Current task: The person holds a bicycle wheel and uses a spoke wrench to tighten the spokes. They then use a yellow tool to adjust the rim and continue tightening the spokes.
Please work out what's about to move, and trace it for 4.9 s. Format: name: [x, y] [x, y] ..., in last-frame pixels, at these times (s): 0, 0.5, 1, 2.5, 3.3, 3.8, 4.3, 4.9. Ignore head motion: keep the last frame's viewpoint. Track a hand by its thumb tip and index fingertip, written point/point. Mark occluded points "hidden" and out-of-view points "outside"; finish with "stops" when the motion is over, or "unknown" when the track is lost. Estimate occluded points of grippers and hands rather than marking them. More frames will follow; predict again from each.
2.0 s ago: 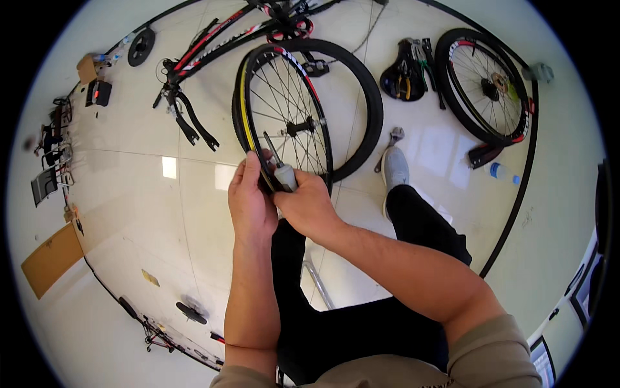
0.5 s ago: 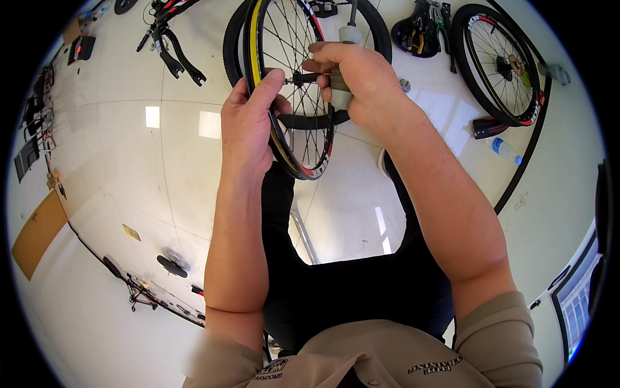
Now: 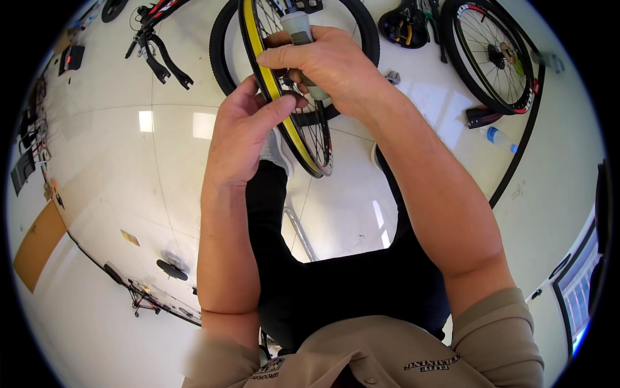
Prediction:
bicycle wheel with yellow rim tape: [289, 73] [285, 45] [264, 63] [273, 49] [264, 75] [273, 77] [282, 55] [272, 75]
gray-handled screwdriver: [301, 41] [302, 39] [275, 114] [276, 52] [310, 53] [316, 44] [291, 44] [303, 75]
left hand: [294, 97]/[289, 74] [297, 112]/[292, 82] [206, 69]/[234, 64] [294, 133]/[294, 119] [243, 71]/[252, 72] [275, 76]/[268, 88] [295, 99]/[290, 86] [234, 58]/[253, 56]
right hand: [264, 56]/[272, 58] [277, 74]/[277, 60] [278, 139]/[266, 123] [264, 93]/[275, 79] [308, 80]/[304, 77] [281, 46]/[288, 55] [274, 77]/[288, 74] [285, 105]/[286, 99]

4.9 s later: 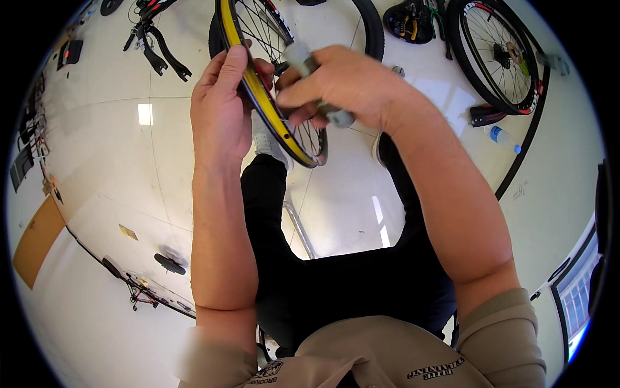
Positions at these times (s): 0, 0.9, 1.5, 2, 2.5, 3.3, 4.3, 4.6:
bicycle wheel with yellow rim tape: [273, 66] [284, 52] [289, 57] [290, 54] [272, 46] [283, 67] [286, 75] [288, 78]
gray-handled screwdriver: [305, 66] [337, 26] [305, 26] [287, 38] [276, 81] [343, 28] [336, 30] [334, 31]
left hand: [233, 47]/[253, 46] [287, 62]/[284, 78] [306, 117]/[300, 106] [308, 137]/[300, 117] [224, 54]/[230, 49] [272, 85]/[257, 88] [259, 61]/[240, 63] [250, 51]/[250, 59]
right hand: [286, 97]/[287, 91] [301, 36]/[300, 30] [262, 53]/[283, 50] [260, 79]/[274, 66] [275, 117]/[283, 103] [311, 43]/[310, 36] [300, 42]/[300, 35] [301, 44]/[301, 37]

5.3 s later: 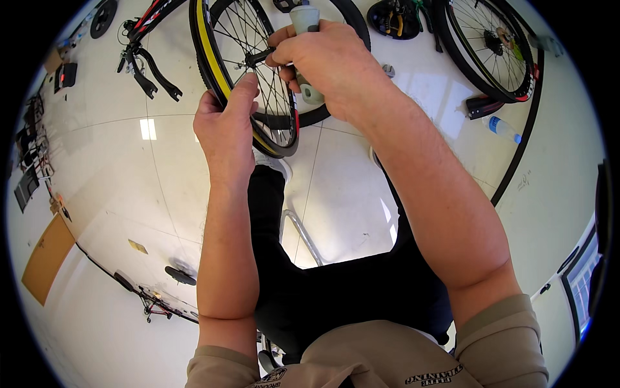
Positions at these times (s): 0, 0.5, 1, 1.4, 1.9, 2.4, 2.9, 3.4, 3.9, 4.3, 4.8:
bicycle wheel with yellow rim tape: [250, 60] [250, 73] [257, 86] [257, 89] [253, 88] [230, 54] [206, 36] [237, 27] [312, 8] [301, 21] [300, 31]
gray-handled screwdriver: [306, 37] [309, 40] [309, 39] [306, 40] [307, 36] [353, 36] [315, 64] [331, 50] [325, 57] [327, 62] [330, 69]
left hand: [249, 80]/[241, 85] [258, 93]/[234, 82] [256, 83]/[245, 88] [249, 80]/[240, 95] [267, 96]/[257, 101] [247, 103]/[232, 112] [253, 122]/[235, 127] [290, 179]/[269, 193] [340, 199]/[322, 202] [360, 210]/[344, 185] [383, 219]/[365, 178]
right hand: [281, 58]/[276, 55] [282, 60]/[280, 52] [281, 59]/[280, 52] [278, 60]/[277, 53] [281, 47]/[275, 50] [327, 19]/[322, 19] [284, 54]/[282, 56] [310, 15]/[302, 33] [319, 11]/[302, 22] [321, 18]/[304, 30] [321, 25]/[307, 38]

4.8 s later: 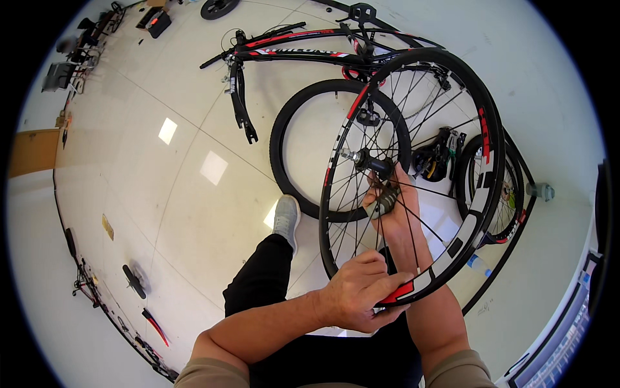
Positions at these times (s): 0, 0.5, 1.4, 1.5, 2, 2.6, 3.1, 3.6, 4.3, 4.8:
bicycle wheel with yellow rim tape: [397, 170] [397, 168] [399, 171] [400, 172] [399, 170] [396, 177] [405, 169] [393, 138] [315, 161] [330, 169]
gray-handled screwdriver: [389, 196] [391, 198] [406, 211] [406, 211] [407, 213] [406, 214] [411, 212] [397, 203] [411, 179] [386, 170]
left hand: [403, 301]/[410, 274] [376, 268]/[365, 221] [283, 160]/[278, 156] [280, 159]/[277, 154] [275, 156]/[274, 147] [281, 161]/[284, 159] [269, 147]/[292, 153] [267, 143]/[276, 143] [325, 167]/[319, 174] [352, 185]/[343, 180]
right hand: [399, 163]/[387, 167] [400, 160]/[388, 167] [411, 164]/[396, 177] [413, 164]/[398, 179] [411, 164]/[392, 175] [423, 161]/[398, 166] [427, 159]/[410, 167] [401, 176]/[390, 183] [410, 169]/[406, 167] [381, 176]/[376, 164]

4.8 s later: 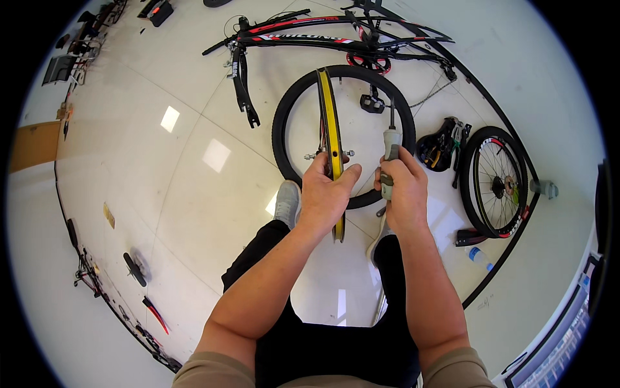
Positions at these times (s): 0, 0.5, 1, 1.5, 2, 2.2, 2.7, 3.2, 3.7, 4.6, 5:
bicycle wheel with yellow rim tape: [332, 153] [339, 153] [342, 156] [351, 152] stops
gray-handled screwdriver: [390, 155] [416, 128] [405, 155] [381, 155] [388, 152] [391, 152] [377, 150] [377, 156] [374, 155] [386, 146] [386, 147]
left hand: [355, 169]/[346, 165] [363, 170]/[364, 157] [367, 176]/[355, 162] [370, 178]/[358, 155] [370, 177]/[356, 156] [368, 176]/[353, 156] [367, 175]/[353, 153] [370, 176]/[356, 153] [370, 179]/[356, 154] [354, 177]/[352, 169] [355, 176]/[354, 168]
right hand: [385, 161]/[380, 149] [431, 127]/[437, 116] [411, 141]/[422, 133] [378, 163]/[382, 135] [377, 155]/[393, 121] [382, 155]/[401, 117] [370, 157]/[386, 120] [376, 159]/[395, 118] [370, 158]/[385, 123] [384, 143]/[393, 121] [378, 145]/[392, 123]

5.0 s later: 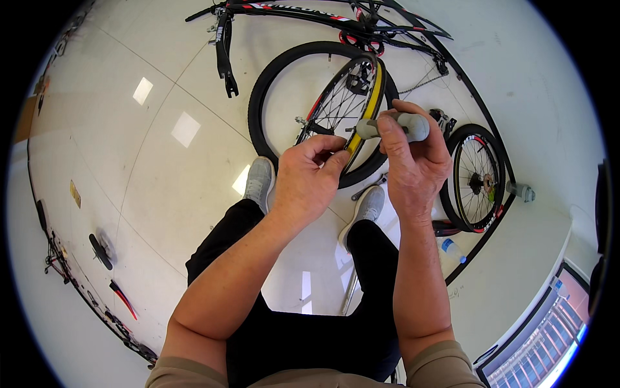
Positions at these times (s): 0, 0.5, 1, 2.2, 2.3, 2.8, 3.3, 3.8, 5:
bicycle wheel with yellow rim tape: [339, 127] [335, 129] [327, 131] [319, 132] [318, 132] [319, 131] [316, 131] [312, 133] [307, 133]
gray-handled screwdriver: [387, 128] [382, 130] [374, 133] [362, 118] [362, 118] [362, 118] [357, 121] [363, 120] [354, 123]
left hand: [343, 156]/[343, 147] [344, 157]/[341, 152] [344, 154]/[336, 156] [334, 155]/[330, 150] [334, 155]/[330, 151] [333, 150]/[327, 148] [329, 147]/[328, 156] [319, 151]/[326, 148] [325, 160]/[317, 159]
right hand: [379, 125]/[395, 104] [368, 131]/[387, 106] [358, 136]/[376, 112] [335, 124]/[359, 99] [334, 124]/[357, 99] [333, 125]/[350, 104] [329, 132]/[343, 111] [335, 127]/[346, 106] [322, 134]/[339, 113]

